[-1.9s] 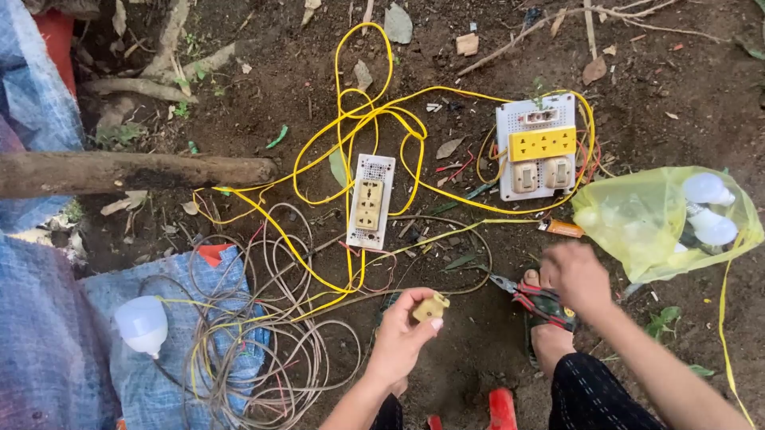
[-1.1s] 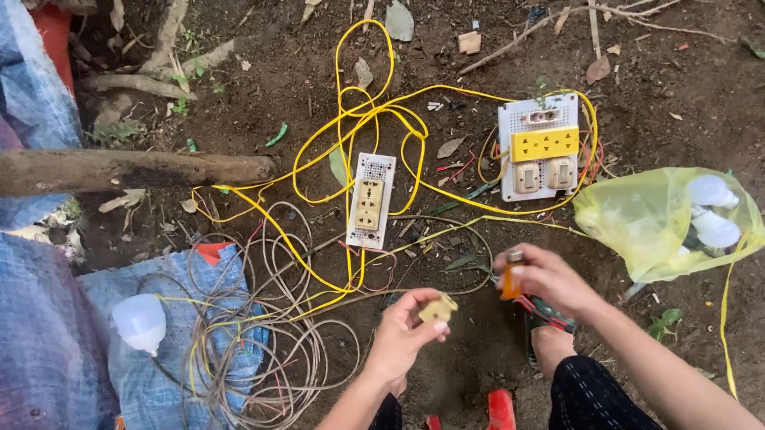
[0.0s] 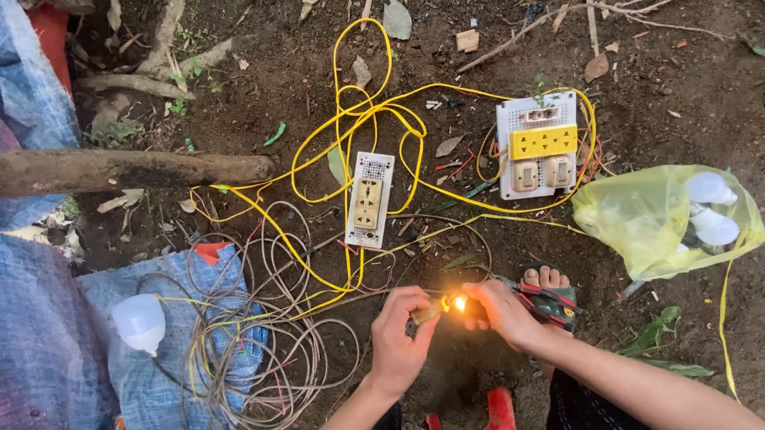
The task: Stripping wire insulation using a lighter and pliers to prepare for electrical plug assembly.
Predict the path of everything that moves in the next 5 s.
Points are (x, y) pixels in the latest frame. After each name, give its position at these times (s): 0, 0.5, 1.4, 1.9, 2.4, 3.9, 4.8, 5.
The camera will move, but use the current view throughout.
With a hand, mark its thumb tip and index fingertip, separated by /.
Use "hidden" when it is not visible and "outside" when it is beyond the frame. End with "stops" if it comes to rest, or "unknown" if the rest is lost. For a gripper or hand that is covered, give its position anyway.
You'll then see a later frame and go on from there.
beige electrical plug: (428, 313) (432, 314) (436, 313) (436, 312) (437, 316) (425, 311) (412, 317) (412, 315)
orange lighter: (471, 306) (468, 307) (470, 302) (471, 305) (472, 303) (585, 227) stops
red-handled pliers: (538, 300) (538, 300) (538, 300) (538, 300) (538, 300) (517, 299) (466, 314) (466, 315)
left hand: (437, 313)/(430, 307) (437, 314)/(431, 309) (446, 322)/(436, 305) (445, 321)/(436, 305) (450, 327)/(437, 309) (429, 313)/(430, 299) (428, 320)/(421, 306) (424, 320)/(416, 307)
right hand: (465, 286)/(464, 323) (463, 288)/(458, 315) (465, 281)/(468, 308) (465, 284)/(468, 314) (465, 283)/(474, 306) (518, 341)/(514, 341) (500, 350)/(476, 317) (504, 350)/(478, 314)

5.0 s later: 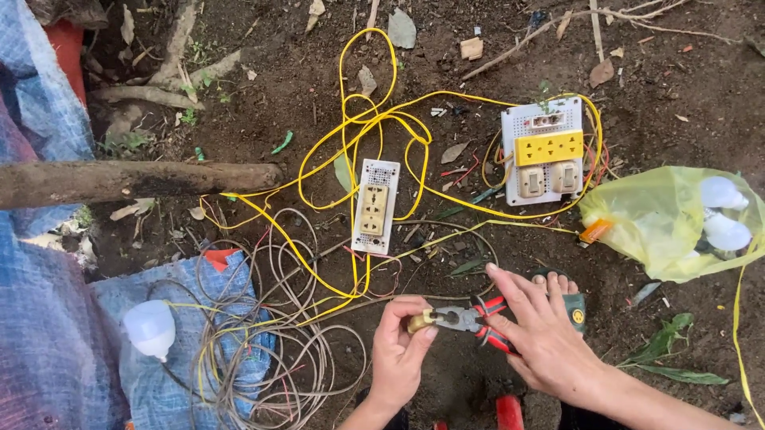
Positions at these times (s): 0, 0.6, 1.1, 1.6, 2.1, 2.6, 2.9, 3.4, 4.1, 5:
beige electrical plug: (421, 321) (419, 325) (418, 337) (418, 346) (420, 345) (422, 343) (423, 347) (421, 346) (445, 359) (444, 344)
red-handled pliers: (476, 321) (474, 327) (467, 338) (466, 344) (467, 345) (470, 346) (471, 348) (472, 347) (479, 334) (519, 290)
left hand: (433, 326)/(425, 313) (431, 330)/(423, 317) (434, 347)/(426, 331) (439, 352)/(434, 339) (443, 354)/(437, 338) (432, 351)/(442, 339) (432, 351)/(446, 347) (440, 346)/(442, 346) (443, 340)/(448, 340) (444, 333)/(445, 334)
right hand: (515, 357)/(487, 320) (514, 360)/(488, 323) (509, 339)/(487, 319) (497, 338)/(492, 330) (500, 341)/(499, 337) (498, 340)/(491, 330) (495, 339)/(496, 335) (501, 340)/(496, 333) (515, 331)/(503, 322) (512, 334)/(491, 316)

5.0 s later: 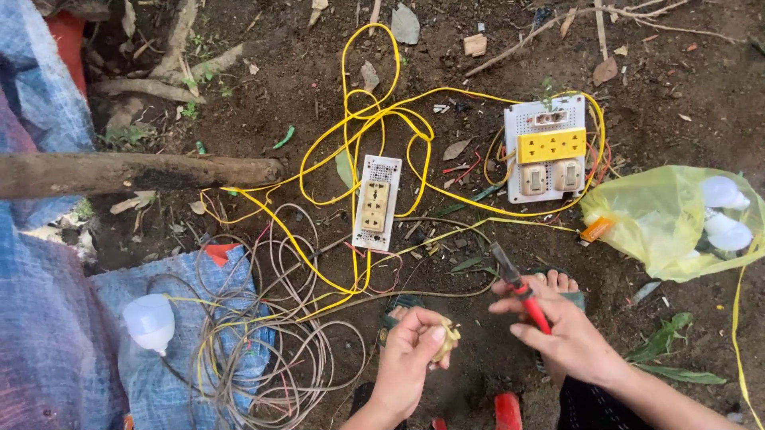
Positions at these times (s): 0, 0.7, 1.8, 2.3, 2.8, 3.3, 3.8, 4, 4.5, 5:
beige electrical plug: (445, 339) hidden (460, 324) (460, 322) (461, 322) (457, 311) (460, 312) (460, 312) hidden hidden
red-handled pliers: (520, 287) (474, 324) (494, 280) (488, 275) (482, 278) (493, 278) (477, 295) (473, 296) (468, 291) (475, 287)
left hand: (444, 328)/(446, 329) (457, 329)/(452, 333) (468, 333)/(459, 329) (466, 329)/(457, 328) (463, 332)/(459, 330) (465, 336)/(465, 315) (464, 324)/(464, 318) (462, 323)/(459, 322) (457, 327)/(458, 327) (457, 326)/(456, 329)
right hand: (513, 331)/(492, 313) (477, 333)/(488, 324) (473, 328)/(472, 322) (472, 325)/(471, 321) (468, 326)/(472, 327) (477, 320)/(477, 322) (473, 321)/(478, 316) (476, 321)/(471, 308) (469, 330)/(470, 333) (474, 330)/(471, 332)

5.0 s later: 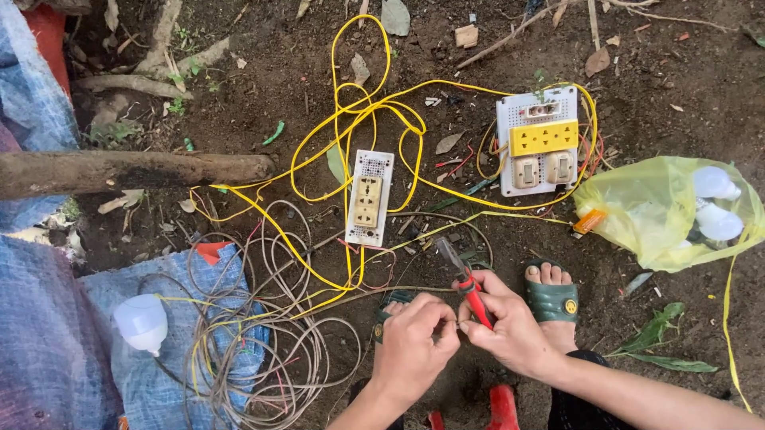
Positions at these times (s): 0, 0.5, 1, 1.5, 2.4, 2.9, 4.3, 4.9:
beige electrical plug: hidden hidden hidden (441, 302) (461, 324) stops
red-handled pliers: (467, 282) (471, 281) (461, 286) (495, 257) (466, 287) stops
left hand: (449, 322)/(449, 324) (457, 320)/(454, 320) (449, 319)/(444, 323) (413, 304)/(416, 315) (436, 322)/(441, 318) (437, 326)/(438, 328) (432, 327)/(431, 324) (435, 318)/(434, 324)
right hand: (467, 325)/(464, 327) (464, 321)/(465, 325) (464, 322)/(470, 328) (481, 297)/(489, 308) (460, 339)/(452, 324) (459, 339)/(454, 323) (465, 332)/(460, 318) (467, 333)/(462, 317)

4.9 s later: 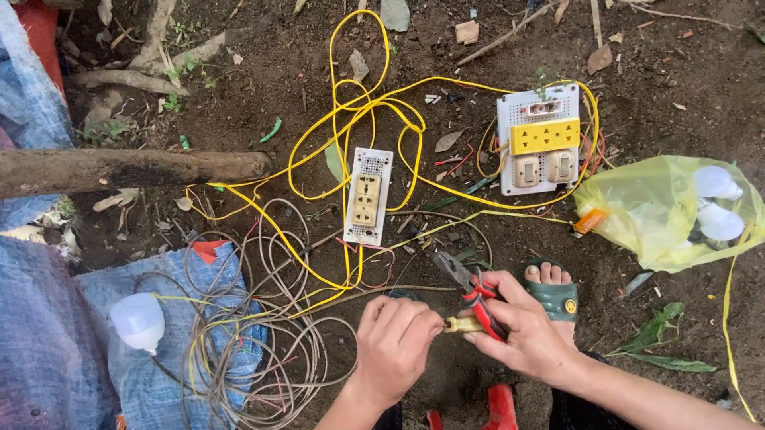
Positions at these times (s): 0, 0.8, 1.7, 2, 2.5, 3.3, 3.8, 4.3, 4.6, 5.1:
red-handled pliers: (471, 290) (482, 279) (478, 279) (482, 284) (485, 282) (478, 279) (477, 283) stops
left hand: (435, 320)/(434, 325) (441, 318)/(444, 326) (443, 313)/(441, 320) (439, 318)/(445, 311) (468, 335)/(453, 295) (456, 343)/(454, 322) (454, 340)/(450, 321) (453, 340)/(451, 315) (451, 335)/(447, 319) (451, 330)/(448, 324)
right hand: (467, 334)/(462, 317) (472, 324)/(466, 303) (469, 330)/(463, 313) (472, 328)/(466, 310) (462, 325)/(459, 301) (472, 323)/(464, 318) (471, 329)/(465, 326) stops

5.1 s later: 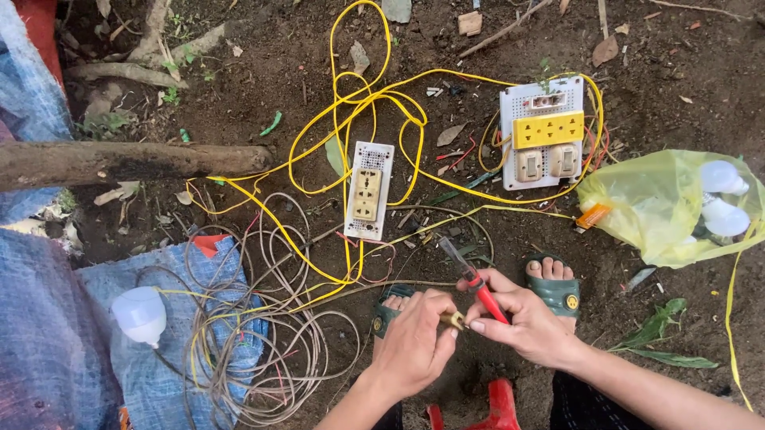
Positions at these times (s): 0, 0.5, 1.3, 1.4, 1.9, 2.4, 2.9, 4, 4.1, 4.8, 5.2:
beige electrical plug: (453, 320) (451, 318) (457, 288) (460, 289) (459, 282) (458, 306) (458, 307) hidden hidden (462, 303) (453, 306)
red-handled pliers: (473, 281) (478, 275) (492, 270) (488, 283) (478, 300) (475, 296) (476, 297) (464, 299) (467, 295) (492, 258) (507, 258)
left hand: (451, 326)/(447, 319) (456, 329)/(453, 309) (464, 316)/(464, 309) (463, 316)/(463, 316) (458, 316)/(463, 319) (452, 318)/(452, 327) (451, 319)/(455, 329) (451, 320)/(455, 332) (455, 315)/(458, 331) (468, 324)/(453, 286) (455, 316)/(462, 291)
right hand: (471, 326)/(466, 327) (474, 322)/(469, 322) (472, 308)/(474, 306) (473, 310)/(477, 302) (474, 329)/(493, 318) (470, 314)/(483, 310) (471, 318)/(488, 312) (465, 315)/(479, 305) (471, 310)/(486, 310) (478, 303)/(476, 305) (492, 307)/(484, 296)

